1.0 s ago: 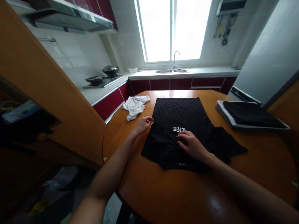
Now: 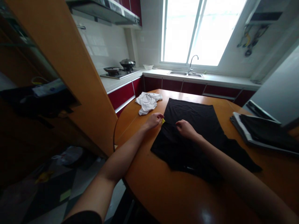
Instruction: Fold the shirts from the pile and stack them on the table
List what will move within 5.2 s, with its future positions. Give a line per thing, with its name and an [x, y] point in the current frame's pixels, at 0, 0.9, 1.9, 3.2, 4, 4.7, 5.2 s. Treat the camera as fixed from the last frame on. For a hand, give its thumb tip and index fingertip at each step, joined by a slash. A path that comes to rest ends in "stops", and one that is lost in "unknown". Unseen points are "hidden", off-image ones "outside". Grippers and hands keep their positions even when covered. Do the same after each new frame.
left hand: [162, 118]/[164, 118] [162, 118]/[164, 119] [169, 127]/[172, 125] [170, 123]/[171, 122] [171, 126]/[175, 123] [172, 128]/[174, 121] [177, 134]/[179, 126]
right hand: [177, 128]/[175, 127] [172, 122]/[171, 120] [181, 135]/[177, 136] [173, 147]/[173, 138] [172, 147]/[172, 139] [172, 147]/[171, 138] [172, 154]/[167, 149]

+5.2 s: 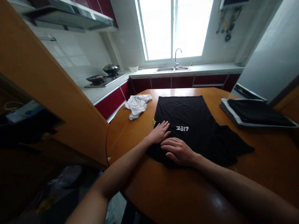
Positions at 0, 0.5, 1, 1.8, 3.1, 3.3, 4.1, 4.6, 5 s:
left hand: [170, 132]/[171, 124] [170, 132]/[168, 123] [162, 121]/[165, 119] [165, 123]/[169, 122] [152, 118]/[155, 116] [156, 122]/[158, 121] [166, 129]/[168, 122] [171, 132]/[171, 123] [171, 134]/[171, 125]
right hand: [165, 154]/[160, 150] [167, 150]/[165, 150] [172, 141]/[170, 140] [175, 141]/[172, 142] [168, 145]/[167, 141] [168, 145]/[167, 141] [168, 145]/[167, 141] [190, 125]/[188, 124] [234, 135]/[237, 135]

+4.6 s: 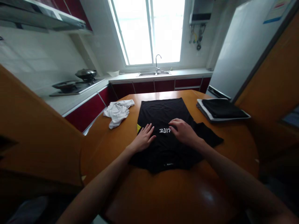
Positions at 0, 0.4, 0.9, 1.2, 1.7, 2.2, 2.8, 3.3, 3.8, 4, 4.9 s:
right hand: [171, 128]/[169, 126] [210, 131]/[212, 131] [209, 131]/[209, 131] [192, 123]/[191, 123] [204, 119]/[200, 119] [193, 123]/[191, 121] [199, 122]/[193, 118] [198, 121]/[192, 118] [191, 123]/[188, 118] stops

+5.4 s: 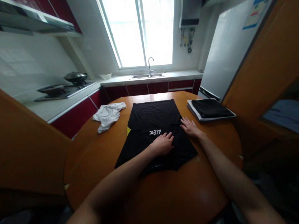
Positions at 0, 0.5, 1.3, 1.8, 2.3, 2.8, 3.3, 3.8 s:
left hand: [173, 147]/[174, 137] [158, 126]/[158, 125] [142, 135]/[140, 127] [144, 136]/[141, 128] [140, 134]/[136, 127] [142, 136]/[137, 129] [138, 133]/[132, 127] [146, 139]/[143, 131]
right hand: [182, 125]/[180, 119] [179, 124]/[178, 117] [169, 132]/[171, 124] [166, 134]/[169, 125] [170, 129]/[174, 122] [170, 131]/[175, 124] [171, 130]/[176, 124] [167, 135]/[169, 127]

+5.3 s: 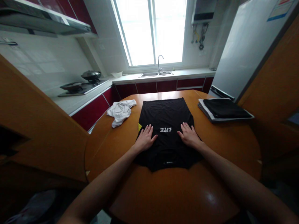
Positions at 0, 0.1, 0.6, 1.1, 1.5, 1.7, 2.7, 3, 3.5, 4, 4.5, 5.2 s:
black printed T-shirt: [166, 129] [166, 129] [166, 129] [166, 129] [166, 129] [166, 129] [166, 130] [166, 131] [168, 138] [168, 138] [168, 135] [167, 129]
right hand: [178, 131]/[181, 124] [178, 130]/[181, 123] [179, 130]/[182, 123] [175, 134]/[178, 126] [174, 135]/[175, 126] [180, 127]/[179, 121] [197, 161]/[195, 163] [199, 166]/[199, 169] [210, 181]/[204, 181] [212, 172]/[206, 174] [206, 151]/[201, 150] [196, 134]/[198, 136]

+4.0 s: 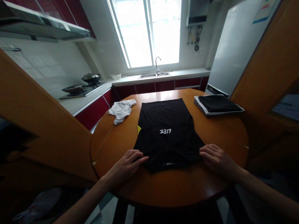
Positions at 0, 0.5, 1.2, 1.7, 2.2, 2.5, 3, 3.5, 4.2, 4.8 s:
black printed T-shirt: [166, 131] [165, 128] [165, 124] [164, 119] stops
left hand: [139, 163]/[148, 159] [137, 144]/[141, 142] [139, 134]/[138, 136] [135, 121]/[135, 121] [142, 118]/[140, 118] [141, 117]/[140, 117] [139, 131]/[137, 135] [139, 133]/[136, 136] [147, 117]/[146, 118] [153, 116]/[155, 114]
right hand: [204, 157]/[200, 159] [199, 139]/[194, 138] [192, 127]/[193, 129] [191, 112]/[193, 113] [186, 112]/[187, 113] [186, 112]/[187, 111] [190, 123]/[194, 128] [192, 127]/[195, 130] [182, 113]/[182, 114] [175, 112]/[174, 111]

